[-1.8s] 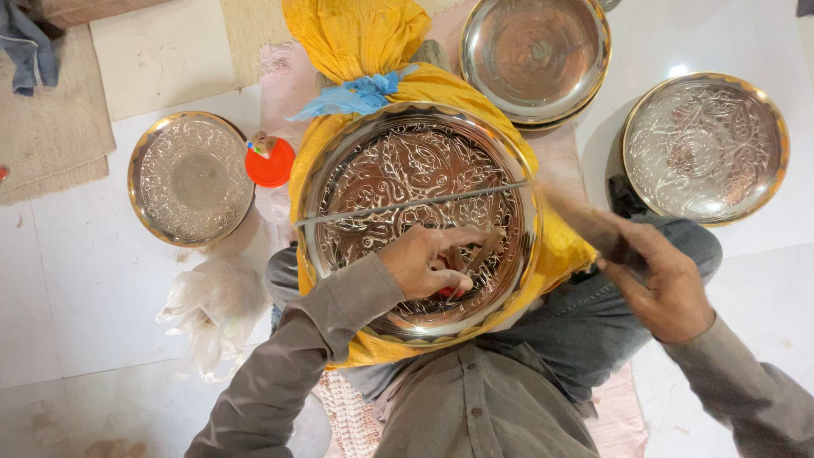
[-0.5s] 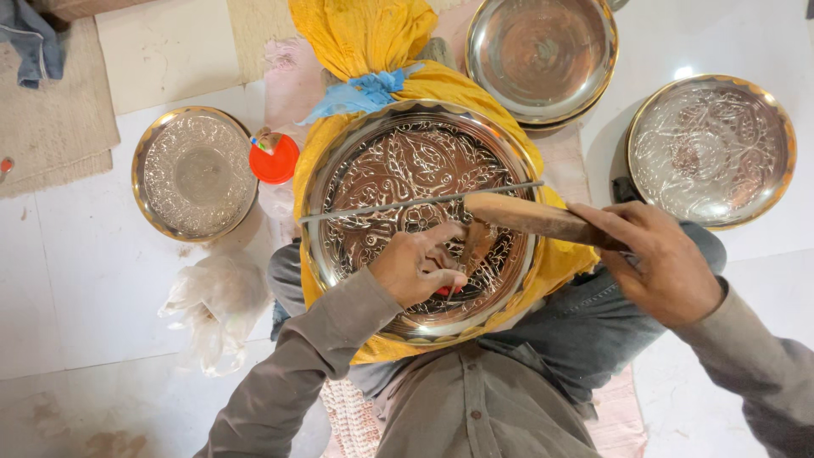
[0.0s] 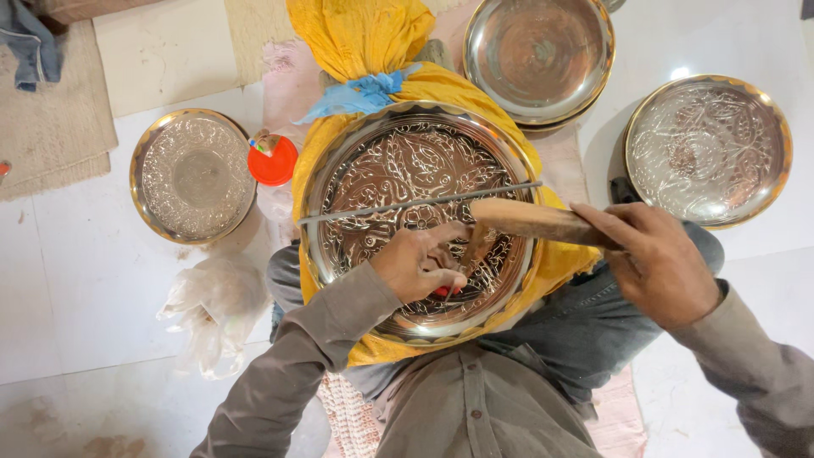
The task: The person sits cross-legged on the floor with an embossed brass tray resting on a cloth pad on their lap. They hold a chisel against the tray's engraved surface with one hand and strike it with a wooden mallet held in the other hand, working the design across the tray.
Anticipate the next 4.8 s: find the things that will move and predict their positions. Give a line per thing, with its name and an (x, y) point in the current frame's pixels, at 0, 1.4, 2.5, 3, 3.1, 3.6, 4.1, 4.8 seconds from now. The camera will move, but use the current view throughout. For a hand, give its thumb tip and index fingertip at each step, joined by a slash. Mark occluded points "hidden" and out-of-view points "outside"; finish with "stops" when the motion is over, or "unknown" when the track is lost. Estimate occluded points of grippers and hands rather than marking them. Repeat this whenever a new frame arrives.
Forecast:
wooden mallet stick: (549, 223) (546, 237) (549, 245) (564, 234) (561, 234) (559, 199) (543, 212) (530, 224)
small metal chisel: (469, 252) (469, 259) (469, 264) (456, 231) (451, 241) (456, 252) stops
left hand: (462, 283)/(473, 237) (457, 287)/(483, 236) (456, 288)/(489, 243) (453, 273)/(477, 221) (448, 281)/(469, 225) (451, 287)/(463, 228) (454, 284)/(457, 229) (452, 283)/(464, 233)
right hand: (601, 256)/(580, 208) (603, 274)/(583, 225) (600, 277)/(584, 234) (593, 287)/(594, 231) (592, 289)/(588, 234) (584, 271)/(588, 211) (570, 269)/(568, 213) (583, 270)/(563, 217)

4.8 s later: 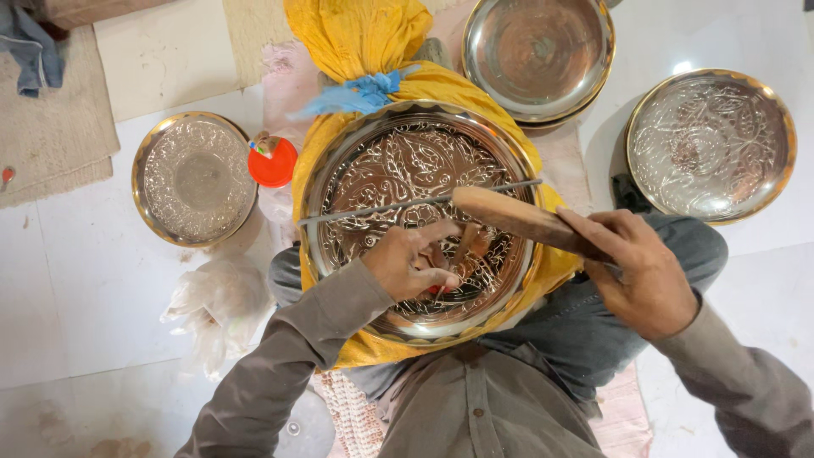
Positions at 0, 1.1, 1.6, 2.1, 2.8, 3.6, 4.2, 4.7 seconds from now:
wooden mallet stick: (532, 223) (580, 198) (538, 237) (545, 236) (549, 242) (614, 236) (567, 253) (563, 212)
small metal chisel: (460, 252) (468, 256) (470, 258) (472, 260) (474, 264) (476, 264) (467, 260) (455, 251)
left hand: (454, 283)/(465, 232) (453, 285)/(477, 232) (457, 288)/(481, 234) (455, 286)/(488, 239) (450, 289)/(488, 245) (451, 292)/(502, 249) (442, 285)/(481, 245) (442, 282)/(466, 223)
right hand: (586, 268)/(565, 215) (583, 273)/(597, 215) (590, 282)/(574, 232) (598, 278)/(585, 230) (597, 286)/(589, 239) (591, 291)/(619, 237) (581, 302)/(590, 247) (580, 276)/(588, 218)

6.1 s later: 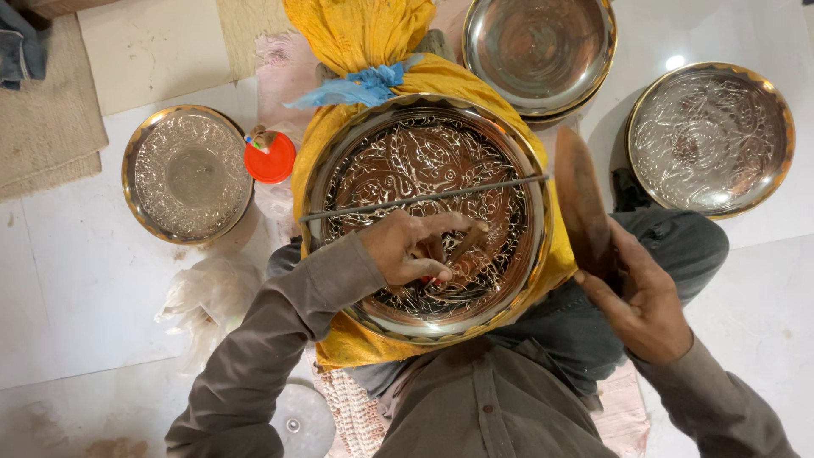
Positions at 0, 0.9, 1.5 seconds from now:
wooden mallet stick: (584, 206) (549, 230) (558, 214)
right hand: (583, 281)/(595, 216) (587, 287)/(586, 230) (590, 270)/(588, 213)

